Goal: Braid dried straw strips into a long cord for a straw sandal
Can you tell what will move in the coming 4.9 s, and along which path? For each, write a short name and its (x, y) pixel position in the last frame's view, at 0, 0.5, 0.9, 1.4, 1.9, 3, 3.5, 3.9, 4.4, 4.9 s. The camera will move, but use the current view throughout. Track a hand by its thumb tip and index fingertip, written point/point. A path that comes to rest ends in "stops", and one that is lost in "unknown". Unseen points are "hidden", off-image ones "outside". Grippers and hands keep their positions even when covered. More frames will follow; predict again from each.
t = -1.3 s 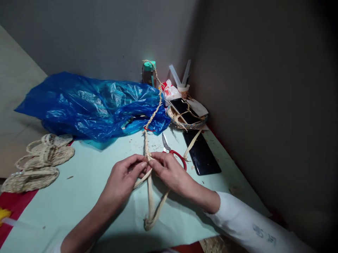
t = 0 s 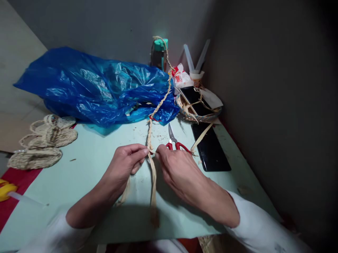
braided straw cord: (150, 131) (150, 129) (148, 124) (147, 122) (150, 122) (148, 122) (149, 123) (150, 123) (150, 122) (147, 120)
red-handled scissors: (175, 143) (175, 143) (174, 142) (172, 143) (158, 150) (155, 152) (167, 139) (161, 131) (163, 133) (157, 145)
left hand: (152, 149)/(150, 157) (152, 152)/(151, 154) (141, 149)/(141, 146) (135, 146)/(129, 146) (144, 146)/(144, 146) (149, 142)/(150, 150) (148, 143)/(147, 152) (149, 143)/(146, 152) (147, 144)/(148, 139) (142, 135)/(143, 133)
right hand: (161, 160)/(159, 162) (142, 176)/(148, 178) (174, 150)/(176, 147) (179, 149)/(176, 148) (155, 166)/(158, 155) (162, 166)/(157, 164) (161, 143)/(162, 138) (151, 139)/(155, 129) (156, 138)/(157, 129) (148, 160)/(155, 148)

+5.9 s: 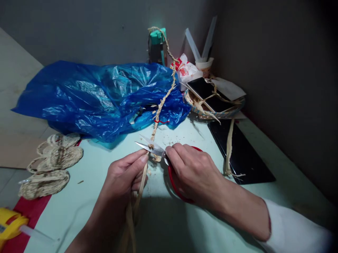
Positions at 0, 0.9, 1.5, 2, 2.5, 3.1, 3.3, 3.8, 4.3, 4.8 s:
braided straw cord: (154, 131) (157, 132) (155, 130) (153, 130) (154, 130) (153, 130) (155, 130) (156, 129) (156, 132) (161, 133)
red-handled scissors: (166, 156) (168, 158) (186, 152) (173, 162) (166, 158) (169, 157) (167, 156) (174, 154) (182, 149) (184, 156)
left hand: (153, 156)/(154, 157) (157, 158)/(157, 154) (151, 156)/(153, 149) (148, 158)/(154, 144) (156, 166)/(158, 148) (155, 160)/(160, 148) (156, 156)/(161, 154) (155, 160)/(161, 152) (158, 164)/(158, 164) (163, 169)/(170, 170)
right hand: (177, 161)/(170, 159) (179, 163)/(174, 165) (173, 158)/(183, 151) (171, 165)/(169, 149) (171, 157)/(164, 148) (172, 159)/(166, 148) (173, 158)/(166, 153) (180, 154)/(177, 156) (186, 163)/(184, 154) (166, 153)/(164, 146)

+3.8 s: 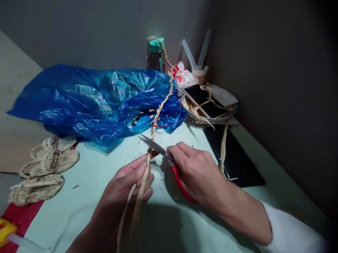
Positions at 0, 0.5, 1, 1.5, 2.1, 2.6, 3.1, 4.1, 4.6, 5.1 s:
braided straw cord: (153, 134) (154, 136) (158, 137) (160, 135) (157, 143) (156, 146) (158, 146) (156, 151) stops
red-handled scissors: (171, 158) (178, 153) (181, 163) stops
loose straw strip: (223, 149) (223, 149) (223, 149) (223, 149) (223, 153) (237, 114) (259, 91) (259, 142) stops
left hand: (151, 163)/(158, 156) (154, 167)/(155, 168) (159, 173)/(167, 174) (163, 171)/(164, 178) (162, 174)/(162, 167) (160, 174)/(162, 166) (161, 180)/(160, 166) (157, 187)/(152, 205) (176, 207)/(166, 225) (166, 180)/(169, 178)
right hand: (176, 158)/(173, 160) (182, 167)/(180, 157) (162, 157)/(161, 150) (164, 156)/(163, 152) (227, 127)/(224, 131) (248, 125)/(237, 122) (272, 104)/(261, 99) (165, 176)/(184, 191) (161, 182)/(160, 193) (165, 189)/(169, 202)

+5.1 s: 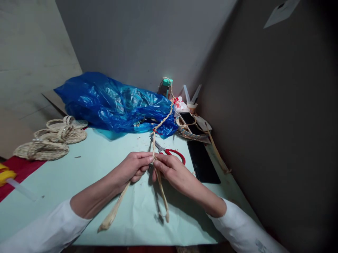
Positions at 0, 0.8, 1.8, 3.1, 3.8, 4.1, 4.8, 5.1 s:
left hand: (156, 157)/(157, 161) (155, 159)/(155, 164) (154, 160)/(146, 175) (157, 164)/(159, 163) (154, 177)/(147, 191) (153, 166)/(143, 179) (152, 167)/(149, 177) (153, 166)/(152, 171)
right hand: (155, 162)/(154, 173) (159, 154)/(155, 157) (153, 157)/(152, 169) (154, 159)/(152, 156) (152, 166)/(150, 176) (150, 164)/(148, 176) (149, 181)/(153, 188) (146, 176)/(155, 187)

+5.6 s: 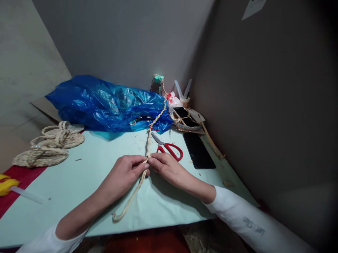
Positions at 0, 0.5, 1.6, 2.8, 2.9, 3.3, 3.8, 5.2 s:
braided straw cord: (149, 137) (150, 138) (148, 139) (149, 142) stops
left hand: (150, 165)/(150, 174) (149, 191)/(144, 210) (148, 163)/(151, 169) (146, 195)/(147, 206) (146, 197)/(148, 209) (151, 170)/(150, 159) (150, 171)/(147, 175) (150, 198)/(148, 205)
right hand: (148, 160)/(155, 170) (146, 161)/(142, 168) unknown

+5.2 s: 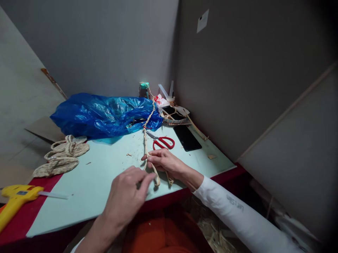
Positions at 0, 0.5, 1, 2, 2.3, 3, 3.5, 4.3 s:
red-handled scissors: (158, 140) (158, 140) (158, 140) (158, 140) (158, 140) (158, 140) (157, 140) (175, 163)
left hand: (151, 173)/(151, 179) (153, 159)/(153, 160) (149, 161)/(150, 162) (154, 179)/(156, 185) (146, 157)/(143, 156) (149, 160)/(147, 166) (150, 161)/(147, 167) (148, 162)/(145, 168)
right hand: (146, 159)/(145, 164) (150, 161)/(151, 168) (148, 171)/(147, 170) (145, 162)/(143, 166) (147, 162)/(146, 169) (154, 166)/(152, 169) (163, 145)/(165, 142) (168, 174)/(165, 161)

